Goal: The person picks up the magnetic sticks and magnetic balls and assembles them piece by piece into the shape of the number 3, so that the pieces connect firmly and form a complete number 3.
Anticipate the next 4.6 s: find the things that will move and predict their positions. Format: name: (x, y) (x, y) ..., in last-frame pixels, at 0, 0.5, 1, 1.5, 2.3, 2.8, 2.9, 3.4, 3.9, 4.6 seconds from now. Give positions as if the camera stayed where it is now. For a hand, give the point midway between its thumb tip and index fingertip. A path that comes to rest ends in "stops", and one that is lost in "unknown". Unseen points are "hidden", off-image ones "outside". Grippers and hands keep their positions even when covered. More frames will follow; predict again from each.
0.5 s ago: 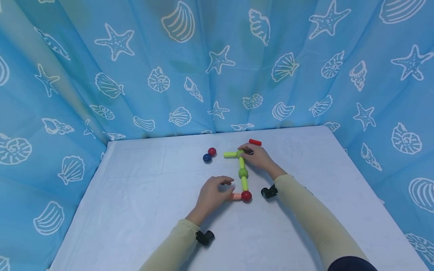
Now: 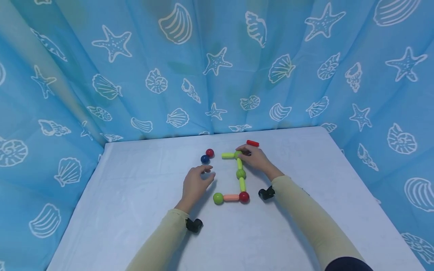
red magnetic ball: (210, 153) (210, 153) (210, 153) (209, 153) (215, 156) stops
left hand: (217, 170) (210, 156) (213, 152) (216, 152) (220, 154) stops

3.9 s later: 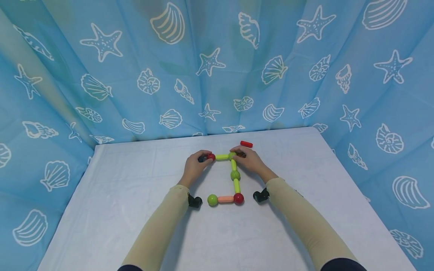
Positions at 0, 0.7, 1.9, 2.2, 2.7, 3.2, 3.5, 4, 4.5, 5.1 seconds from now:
red magnetic stick: (246, 144) (246, 144) (246, 145) (246, 146) (247, 153) (248, 159) (249, 163) (250, 170) (251, 174) (251, 174)
right hand: (234, 154) (235, 153) (250, 146) (250, 148) (252, 154) (253, 159) (254, 163) (255, 169) stops

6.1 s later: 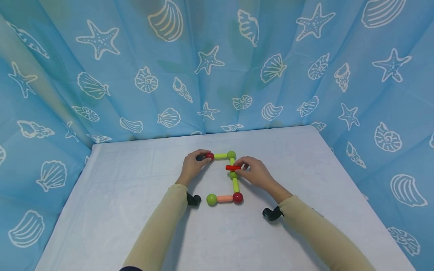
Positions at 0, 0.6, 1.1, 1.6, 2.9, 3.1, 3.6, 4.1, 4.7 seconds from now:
red magnetic stick: (233, 168) (221, 171) (223, 174) stops
left hand: (214, 155) (214, 155) (214, 155) (214, 155) (214, 155) (214, 155) (214, 155) (213, 154) (205, 157)
right hand: (238, 168) (227, 171) (228, 173) (228, 174) (233, 173) stops

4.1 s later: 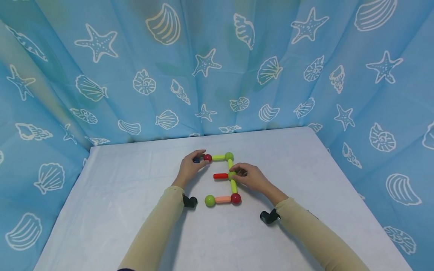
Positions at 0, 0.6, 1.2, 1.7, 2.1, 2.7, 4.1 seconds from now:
blue magnetic ball: (197, 160) (197, 160) (199, 164) (199, 168) (201, 173) (205, 176) (209, 177)
left hand: (211, 155) (203, 159) (203, 162) (204, 166) (206, 171) (209, 174) (212, 174)

